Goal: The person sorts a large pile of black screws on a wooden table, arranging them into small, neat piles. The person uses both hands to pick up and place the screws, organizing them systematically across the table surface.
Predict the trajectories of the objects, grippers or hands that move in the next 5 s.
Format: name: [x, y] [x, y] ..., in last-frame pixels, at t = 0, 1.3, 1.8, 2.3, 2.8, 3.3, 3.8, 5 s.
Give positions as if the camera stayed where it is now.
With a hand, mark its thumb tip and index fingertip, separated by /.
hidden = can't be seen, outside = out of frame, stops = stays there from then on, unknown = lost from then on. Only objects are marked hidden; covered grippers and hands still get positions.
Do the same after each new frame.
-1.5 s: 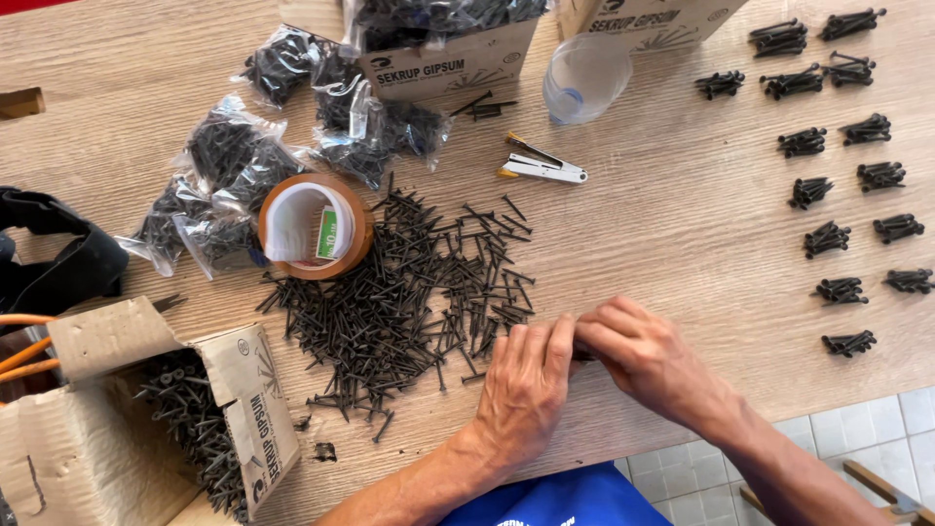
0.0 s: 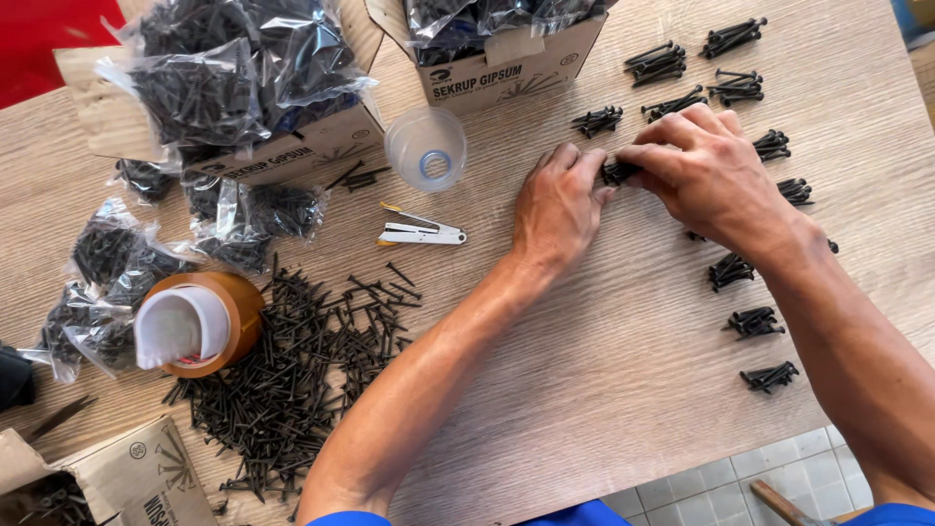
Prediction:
bunch of black screws: hidden hidden [416, 416] [460, 391] [465, 400] [470, 399] [465, 404] [474, 456]
left hand: [613, 192]/[603, 160] [384, 424]/[367, 394] [429, 423]/[415, 403] [456, 404]/[444, 377] [459, 407]/[452, 404] [468, 409]/[461, 364] [471, 405]/[470, 403] [465, 453]/[472, 456]
right hand: [627, 183]/[615, 152] [440, 371]/[435, 348] [466, 382]/[459, 363] [493, 388]/[480, 361] [502, 389]/[480, 376] [492, 385]/[473, 366] [498, 383]/[480, 360] [463, 321]/[448, 312]

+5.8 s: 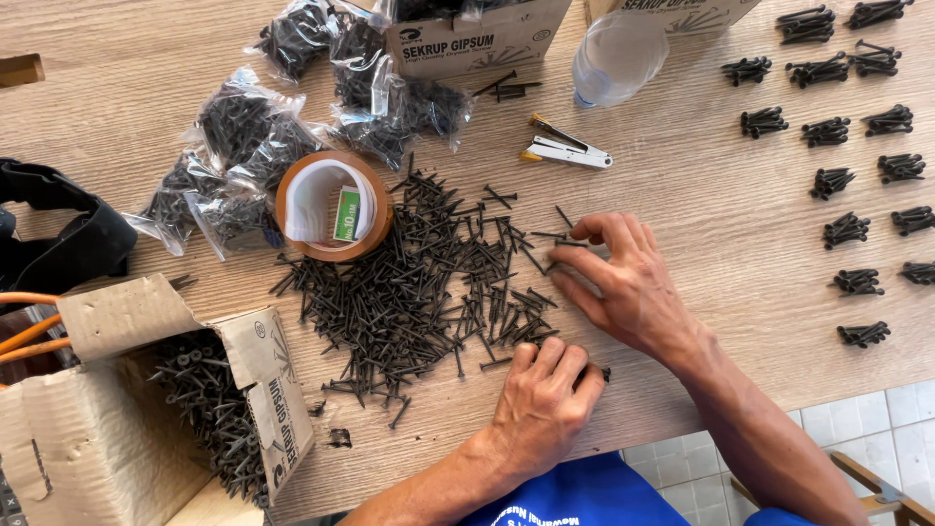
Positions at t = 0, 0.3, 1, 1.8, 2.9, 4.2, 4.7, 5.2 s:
bunch of black screws: [592, 374] [592, 375] [592, 375] [592, 375] [612, 363] [753, 180] [756, 179] [770, 177]
left hand: [585, 370]/[588, 376] [585, 371]/[589, 376] [583, 372]/[589, 377] [585, 372]/[590, 376] [606, 361]/[598, 344] [749, 200]/[738, 173] [743, 212]/[736, 166] [605, 378]/[595, 366]
right hand: [555, 277]/[552, 252] [571, 266]/[579, 262] [580, 261]/[547, 241] [571, 264]/[568, 257] [616, 381]/[612, 342] [758, 187]/[751, 163] [761, 199]/[761, 157] [596, 279]/[587, 267]

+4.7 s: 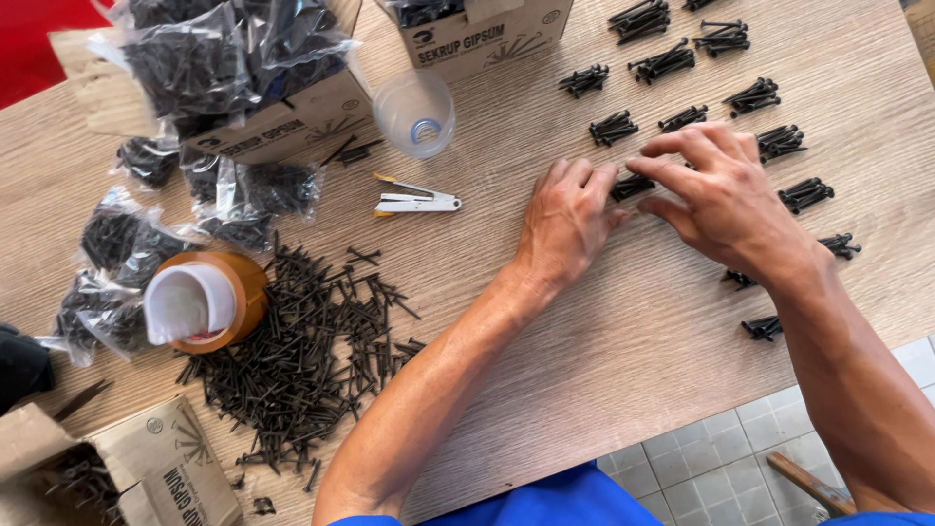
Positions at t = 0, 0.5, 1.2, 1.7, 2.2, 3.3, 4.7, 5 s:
bunch of black screws: hidden hidden [473, 306] [500, 318] [502, 319] [489, 323] [473, 335] [483, 348]
left hand: [632, 218]/[613, 174] [477, 427]/[472, 413] [416, 425]/[411, 412] [480, 359]/[457, 314] [489, 334]/[482, 315] [484, 325]/[484, 317] [469, 332]/[460, 306] [479, 353]/[479, 356]
right hand: [641, 205]/[629, 163] [481, 317]/[471, 307] [469, 326]/[461, 295] [517, 333]/[507, 302] [522, 327]/[507, 308] [509, 318]/[496, 292] [490, 319]/[483, 318] [450, 284]/[441, 275]

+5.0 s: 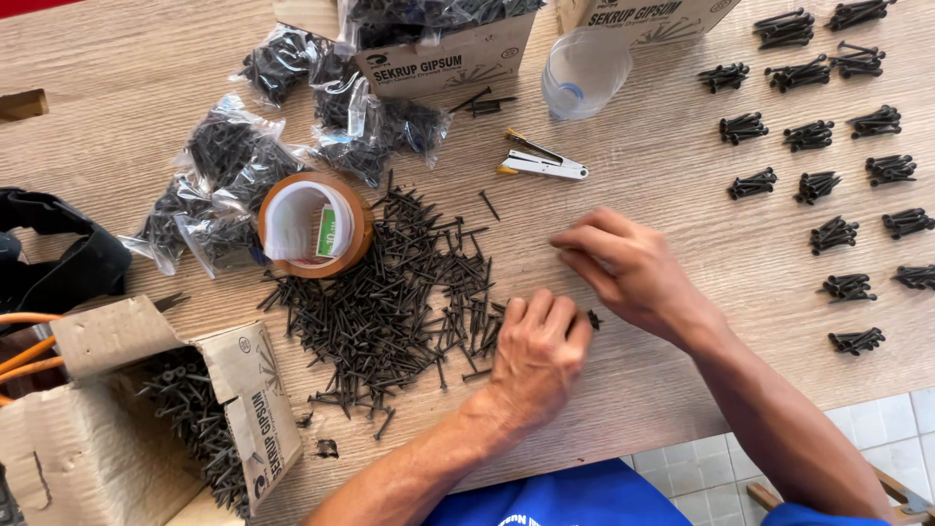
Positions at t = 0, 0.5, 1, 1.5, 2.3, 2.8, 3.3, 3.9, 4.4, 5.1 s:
bunch of black screws: [581, 320] [582, 340] [582, 342] [581, 340] [583, 343] [582, 340] [584, 336] [588, 330] [694, 296] [761, 233]
left hand: [577, 325]/[575, 328] [574, 349]/[572, 358] [574, 348]/[574, 354] [576, 348]/[574, 356] [575, 349]/[574, 359] [573, 344]/[575, 353] [598, 338]/[563, 302] [568, 325]/[575, 311] [679, 300]/[682, 295] [762, 249]/[742, 223]
right hand: [563, 251]/[554, 241] [496, 227]/[478, 219] [575, 272]/[571, 234] [566, 274]/[568, 271] [532, 274]/[511, 275] [582, 264]/[568, 256] [592, 300]/[581, 275] [594, 347]/[586, 314] [721, 316]/[695, 282] [769, 249]/[763, 215]

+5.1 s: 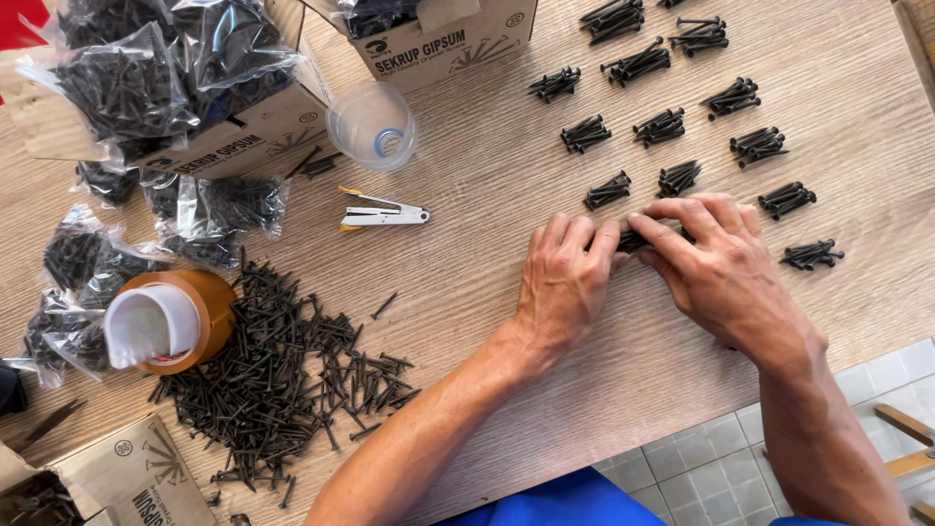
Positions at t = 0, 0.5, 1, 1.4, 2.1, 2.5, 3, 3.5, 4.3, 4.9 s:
bunch of black screws: hidden hidden [402, 381] [452, 369] [457, 374] [451, 375] [451, 379] [442, 379] [447, 376] [464, 417]
left hand: [635, 255]/[613, 230] [535, 351]/[523, 327] [382, 453]/[370, 424] [396, 439]/[386, 414] [380, 437]/[391, 422] [402, 439]/[395, 416] [424, 384]/[433, 375] [418, 389]/[431, 381] [417, 389]/[423, 389] [421, 433]/[432, 403]
right hand: [645, 253]/[631, 219] [557, 340]/[545, 328] [414, 420]/[389, 400] [459, 416]/[456, 372] [466, 391]/[461, 353] [464, 388]/[452, 348] [462, 384]/[449, 346] [454, 380]/[435, 356] [464, 383]/[446, 360] [489, 430]/[475, 392]

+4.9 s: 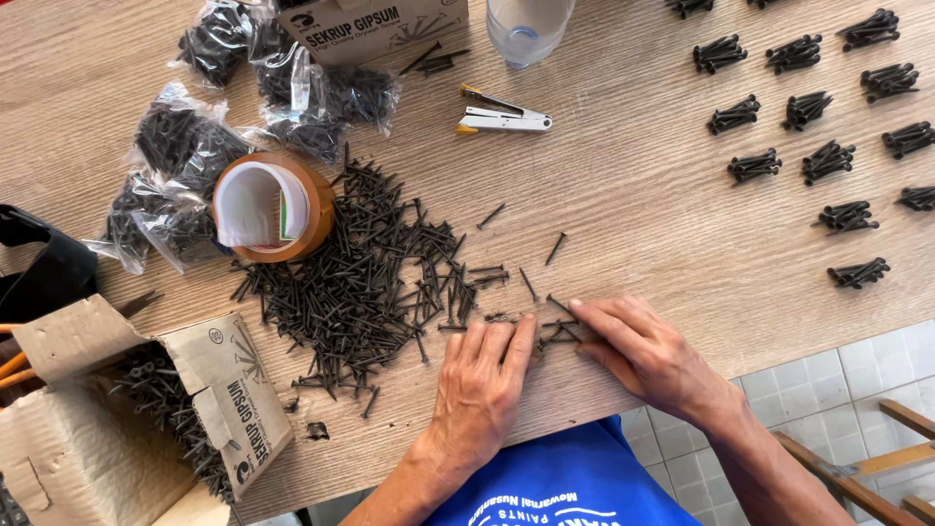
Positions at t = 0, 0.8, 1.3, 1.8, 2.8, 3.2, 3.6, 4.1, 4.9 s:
bunch of black screws: [560, 332] [557, 327] [556, 329] [551, 334] [544, 352] [548, 350] [541, 351] [549, 352] [551, 347]
left hand: [514, 345]/[528, 315] [520, 328]/[531, 319] [518, 327]/[533, 321] [527, 335]/[531, 320] [533, 348]/[545, 339] [531, 345]/[543, 338] [530, 343]/[542, 344] [533, 346]/[542, 338] [549, 359]/[531, 325]
right hand: [582, 348]/[574, 306] [571, 346]/[564, 304] [579, 340]/[583, 332] [563, 345]/[569, 301] [521, 295]/[530, 260] [539, 294]/[543, 265] [509, 306]/[502, 294] [513, 242]/[494, 242] [560, 374]/[553, 322]

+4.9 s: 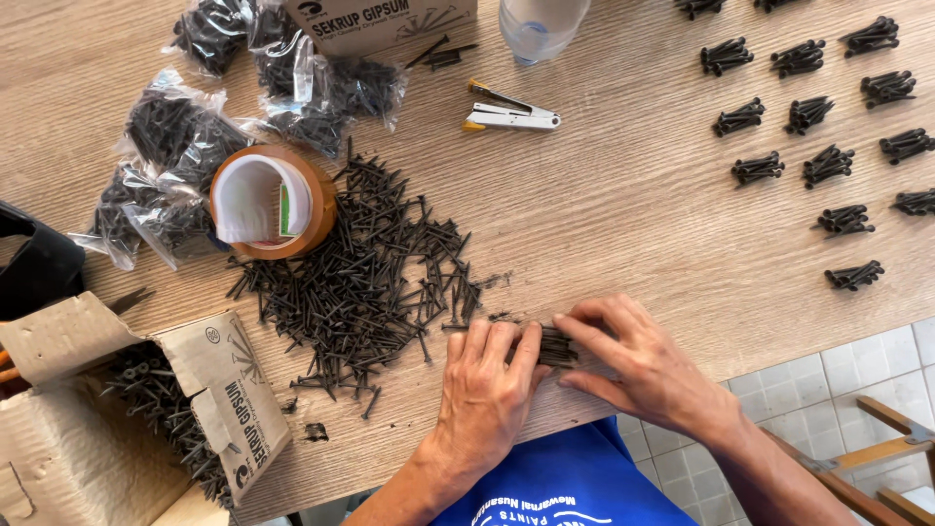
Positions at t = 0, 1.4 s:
bunch of black screws: [554, 346] [755, 224]
left hand: [552, 358]/[534, 324] [745, 233]/[749, 209]
right hand: [562, 373]/[556, 321] [779, 233]/[755, 207]

